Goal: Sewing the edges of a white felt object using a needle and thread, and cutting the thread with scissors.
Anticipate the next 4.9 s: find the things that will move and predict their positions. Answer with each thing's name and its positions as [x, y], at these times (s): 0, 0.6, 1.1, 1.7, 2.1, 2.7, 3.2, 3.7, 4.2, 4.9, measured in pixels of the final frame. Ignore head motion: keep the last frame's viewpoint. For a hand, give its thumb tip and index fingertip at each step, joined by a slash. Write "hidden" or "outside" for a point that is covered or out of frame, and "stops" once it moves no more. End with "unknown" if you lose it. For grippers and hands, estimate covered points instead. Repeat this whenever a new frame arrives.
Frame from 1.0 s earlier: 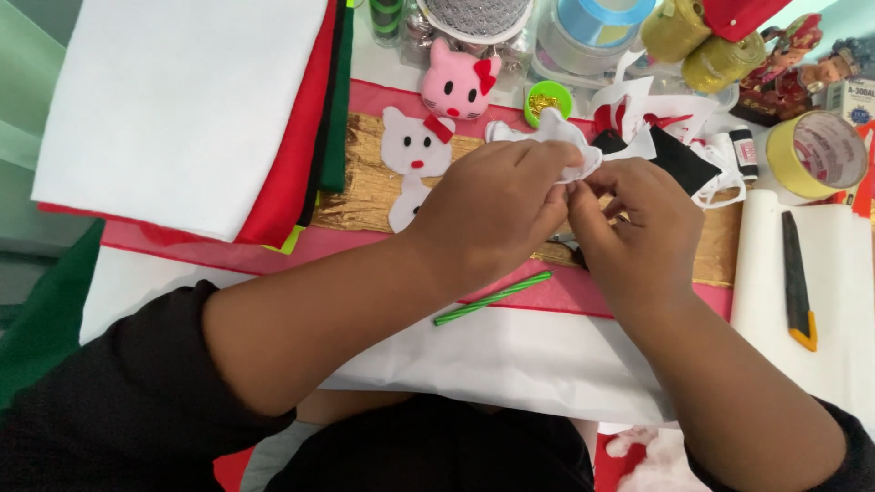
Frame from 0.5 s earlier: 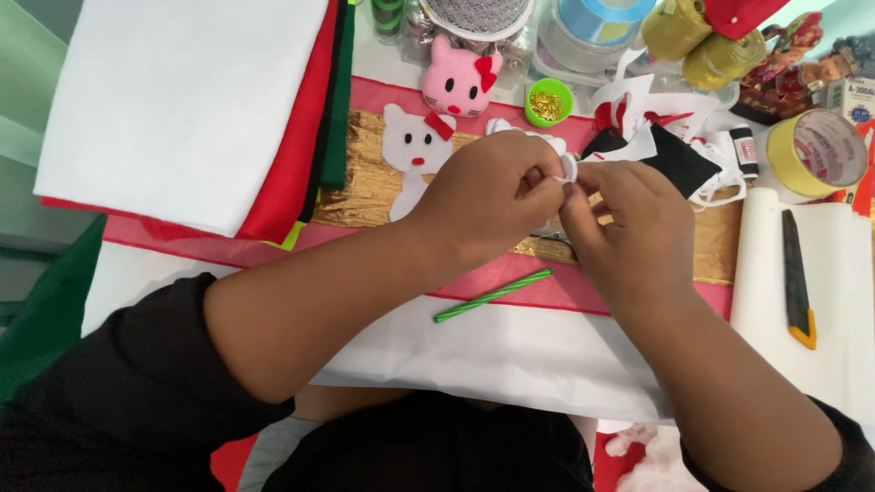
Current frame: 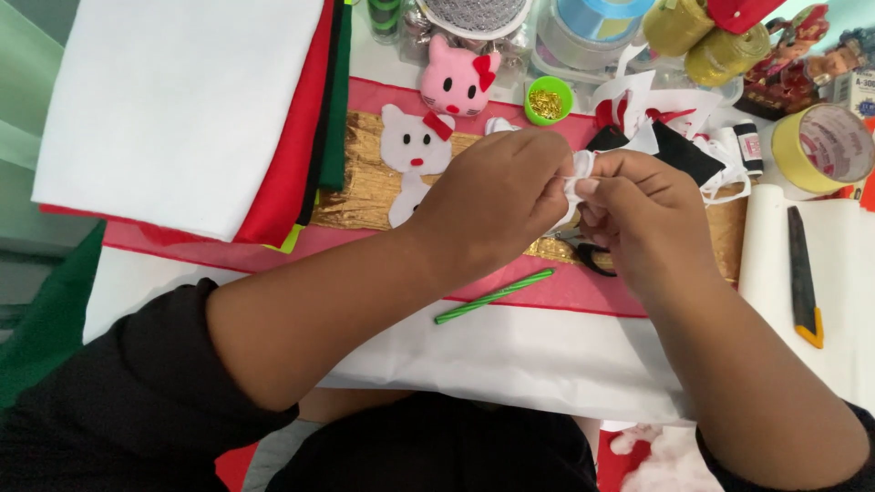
small stitched white felt piece: [577, 178] [575, 176] [573, 188] [563, 188] [559, 215] [571, 196] [575, 173] [586, 130] [555, 163] [585, 172]
left hand: [552, 176]/[554, 181] [553, 182]/[569, 162] [554, 191]/[558, 184] [560, 188]/[538, 210] [559, 179]/[536, 206] [578, 232]/[570, 190] [539, 171]/[553, 172] [572, 177]/[571, 168] [536, 178]/[557, 162] [569, 190]/[574, 183]
right hand: [583, 186]/[581, 189] [579, 191]/[579, 204] [577, 197]/[585, 209] [578, 180]/[577, 178] [585, 174]/[583, 163] [614, 170]/[612, 162] [597, 192]/[588, 187] [578, 180]/[574, 180] [541, 198]/[545, 198] [587, 183]/[581, 218]

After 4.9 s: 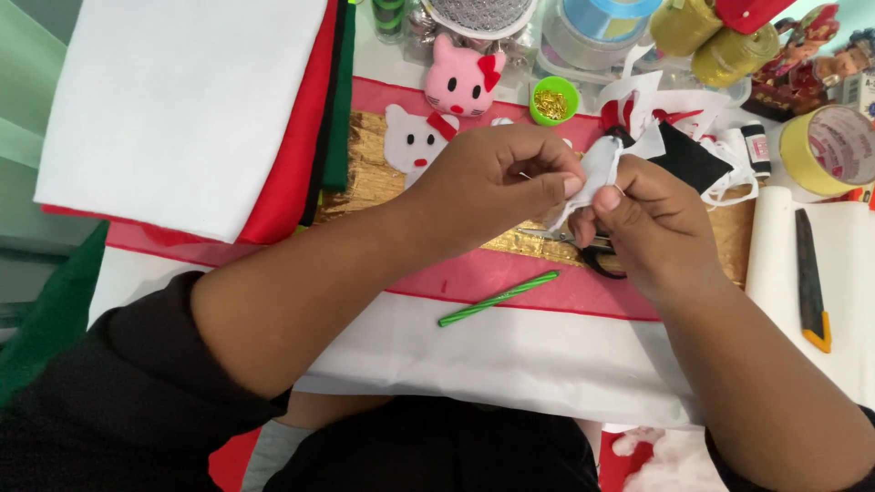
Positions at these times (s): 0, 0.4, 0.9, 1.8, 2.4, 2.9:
small stitched white felt piece: [592, 176] [596, 177] [593, 168] [593, 159] [580, 145] [585, 172]
left hand: [576, 194]/[581, 187] [590, 203]/[572, 208] [580, 183]/[562, 197] [596, 216]/[587, 176] [566, 183]/[558, 183] [557, 189]/[593, 157]
right hand: [594, 186]/[587, 222] [602, 200]/[605, 231] [613, 190]/[609, 233] [600, 183]/[597, 188] [591, 184]/[586, 169] [591, 194]/[583, 196]

